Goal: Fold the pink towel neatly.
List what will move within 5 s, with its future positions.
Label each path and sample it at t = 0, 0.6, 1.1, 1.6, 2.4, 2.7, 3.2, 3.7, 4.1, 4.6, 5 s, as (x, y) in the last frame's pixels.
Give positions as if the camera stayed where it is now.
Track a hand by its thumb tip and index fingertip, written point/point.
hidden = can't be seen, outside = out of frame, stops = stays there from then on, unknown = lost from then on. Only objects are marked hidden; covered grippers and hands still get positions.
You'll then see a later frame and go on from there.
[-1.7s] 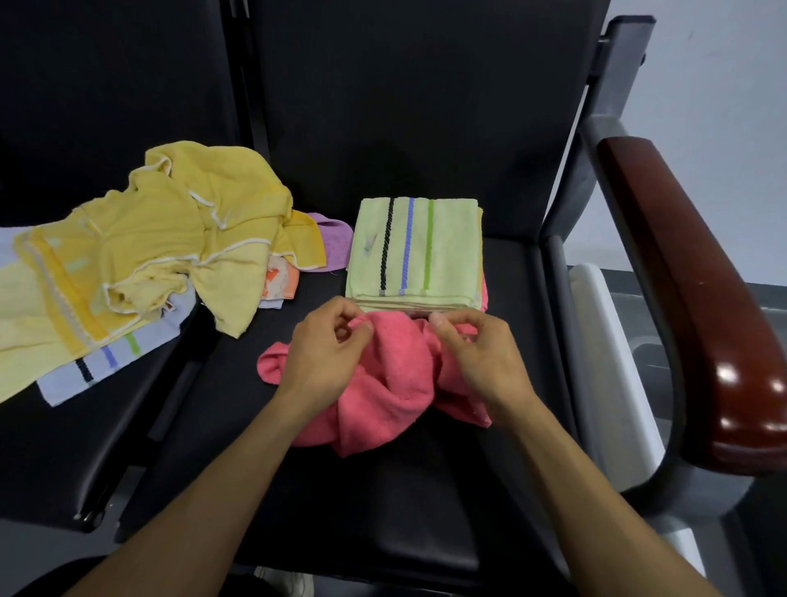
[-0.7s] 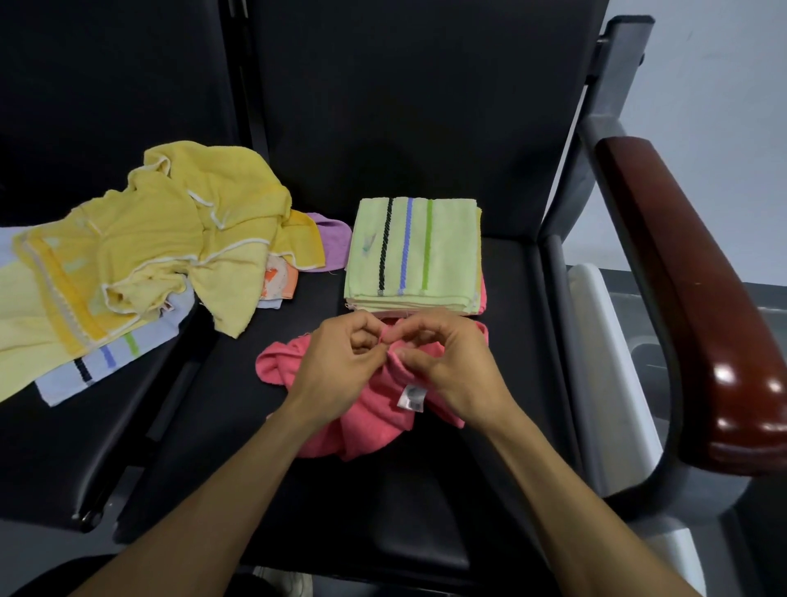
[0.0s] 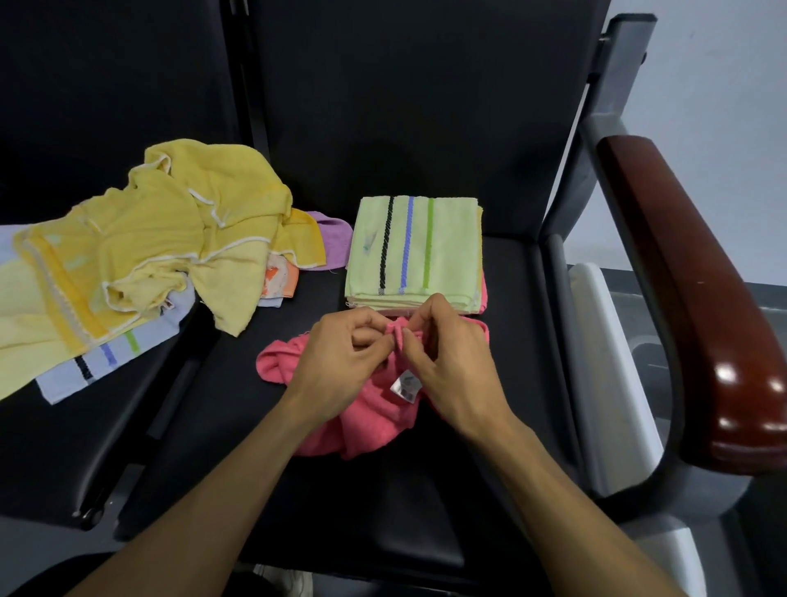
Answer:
pink towel: (374, 399) (375, 397) (374, 398) (368, 389) (359, 380) (363, 379) (364, 378) (362, 376) (359, 374) (365, 377) (366, 367)
left hand: (397, 334)/(399, 343) (395, 326)/(391, 335) (394, 327)/(390, 319) (357, 321)/(363, 319) (271, 321)/(279, 331) (256, 319)/(264, 330) (243, 320)/(249, 332) (232, 321)/(238, 333) (224, 317)/(232, 325) (223, 314)/(231, 318) (217, 302)/(226, 304)
right hand: (398, 325)/(413, 336) (396, 338)/(418, 353) (394, 329)/(404, 354) (386, 366)/(435, 382) (431, 356)/(479, 377) (445, 356)/(503, 376) (474, 350)/(515, 371) (501, 365)/(507, 374) (491, 375)/(512, 376) (525, 378)/(535, 389) (528, 344)/(529, 330)

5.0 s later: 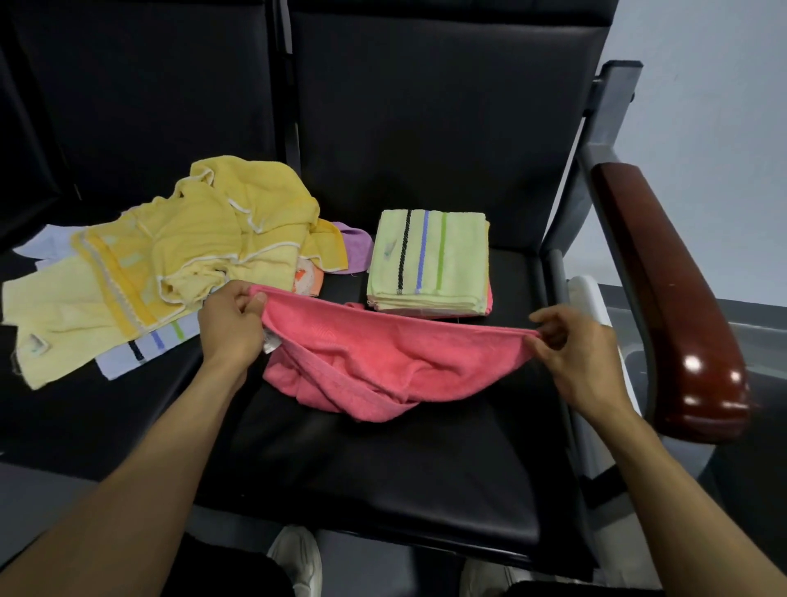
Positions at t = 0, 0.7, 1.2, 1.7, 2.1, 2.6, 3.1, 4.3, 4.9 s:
pink towel: (386, 354) (398, 315) (379, 337) (382, 426) (382, 486) (397, 429) (404, 434) (408, 458) (404, 466)
left hand: (258, 295)/(266, 297) (140, 144)/(154, 155) (65, 117)/(67, 120) outside (165, 252)/(187, 261) (265, 291)/(271, 297) (351, 308)/(352, 317) (419, 358)/(394, 353) (399, 383)/(388, 372)
right hand: (528, 338)/(529, 326) (684, 135)/(667, 158) outside/(757, 140) outside (696, 271)/(671, 288) (547, 300)/(540, 313) (474, 311)/(474, 323) (415, 336)/(403, 351) (413, 374)/(399, 355)

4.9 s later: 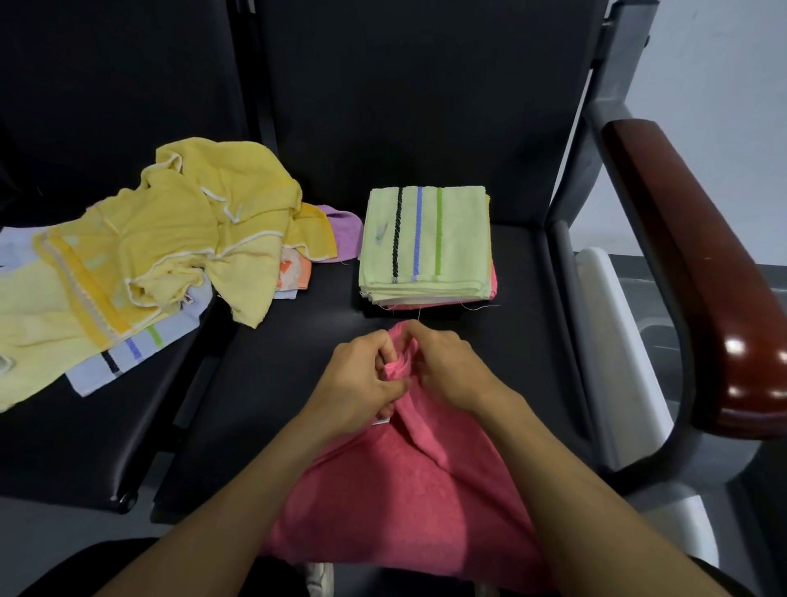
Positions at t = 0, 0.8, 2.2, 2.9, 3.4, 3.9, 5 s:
pink towel: (411, 474) (391, 464) (377, 451) (376, 446) (371, 445) (387, 430) (449, 544)
left hand: (400, 382)/(388, 372) (350, 357)/(342, 349) (329, 342)/(315, 337) (318, 332)/(312, 324) (319, 313)/(313, 303) (278, 224)/(238, 217) (205, 196)/(201, 213)
right hand: (415, 371)/(399, 350) (390, 368)/(419, 356) (428, 362)/(443, 359) (436, 342)/(444, 342) (457, 319)/(467, 322) (557, 226)/(598, 244) outside

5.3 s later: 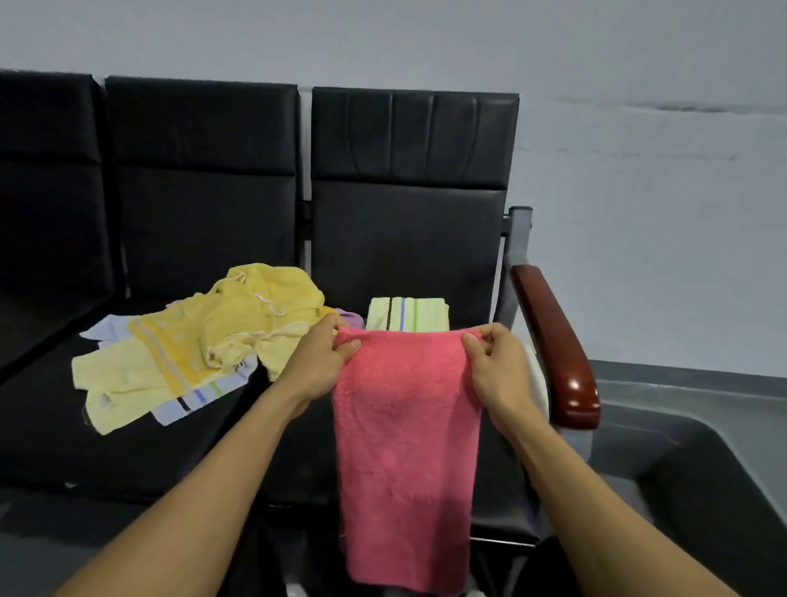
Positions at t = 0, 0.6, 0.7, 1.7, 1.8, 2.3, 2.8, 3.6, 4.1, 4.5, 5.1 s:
pink towel: (407, 453) (399, 455) (399, 454) (389, 468) (390, 469) (392, 465) (394, 447) (391, 436) (393, 437) (393, 440) (393, 454)
left hand: (357, 338)/(356, 338) (364, 372)/(359, 381) (363, 369)/(357, 379) (362, 411)/(357, 395) (364, 413)/(361, 397) (366, 422)/(365, 393) (366, 431)/(373, 396) (358, 427)/(372, 395) (363, 441)/(378, 404) (381, 415)/(383, 392) (369, 401)/(367, 390)
right hand: (469, 330)/(465, 336) (438, 368)/(439, 376) (439, 364)/(442, 376) (428, 421)/(433, 404) (434, 422)/(429, 406) (428, 424)/(420, 405) (439, 428)/(424, 398) (426, 444)/(418, 399) (434, 450)/(412, 399) (400, 409)/(397, 397) (420, 406)/(418, 395)

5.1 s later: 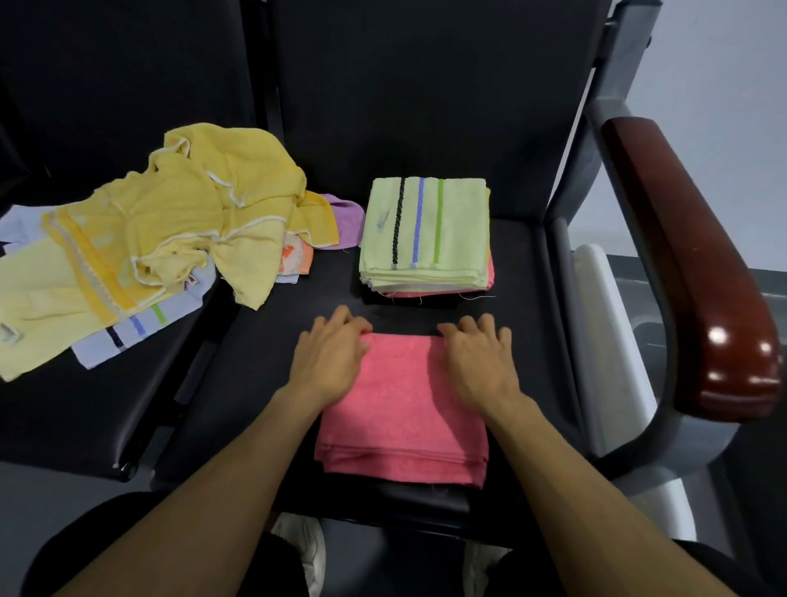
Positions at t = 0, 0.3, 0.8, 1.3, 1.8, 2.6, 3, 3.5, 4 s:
pink towel: (403, 406) (403, 407) (405, 385) (416, 283) (426, 219) (423, 237) (425, 236) (426, 242) (426, 244)
stack of folded towels with green striped towel: (427, 235) (427, 235) (427, 235) (427, 235) (427, 235) (427, 235) (427, 235) (421, 275) (415, 317)
left hand: (371, 336)/(369, 318) (373, 357)/(358, 335) (363, 354)/(381, 321) (385, 287)/(380, 234) (382, 200)/(386, 160) (407, 208)/(383, 181) (403, 196)/(374, 178) (411, 190)/(380, 232) (395, 202)/(399, 233)
right hand: (443, 345)/(441, 326) (438, 354)/(454, 339) (464, 348)/(458, 326) (462, 294)/(464, 242) (472, 207)/(468, 165) (434, 205)/(455, 181) (456, 199)/(485, 180) (456, 216)/(469, 240) (455, 212)/(467, 234)

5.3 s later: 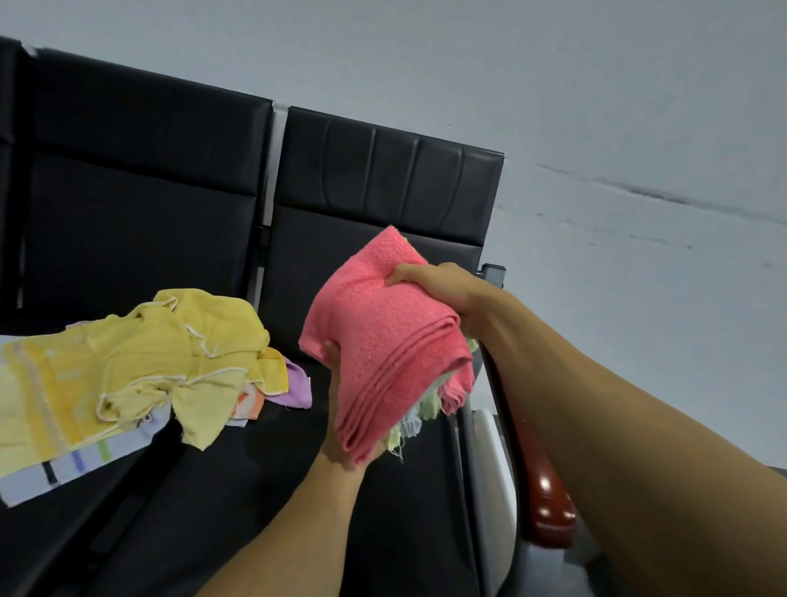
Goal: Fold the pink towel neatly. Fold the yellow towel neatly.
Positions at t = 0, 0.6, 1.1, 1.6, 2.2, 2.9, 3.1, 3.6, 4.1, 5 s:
pink towel: (384, 335) (586, 367) outside outside outside outside outside outside outside hidden
stack of folded towels with green striped towel: (424, 404) (597, 461) outside outside outside outside outside outside hidden hidden
right hand: (385, 278)/(405, 290) (591, 304)/(582, 318) outside (761, 561)/(755, 568) outside outside outside (729, 565)/outside (481, 383)/(472, 403) (209, 383)/(215, 381)

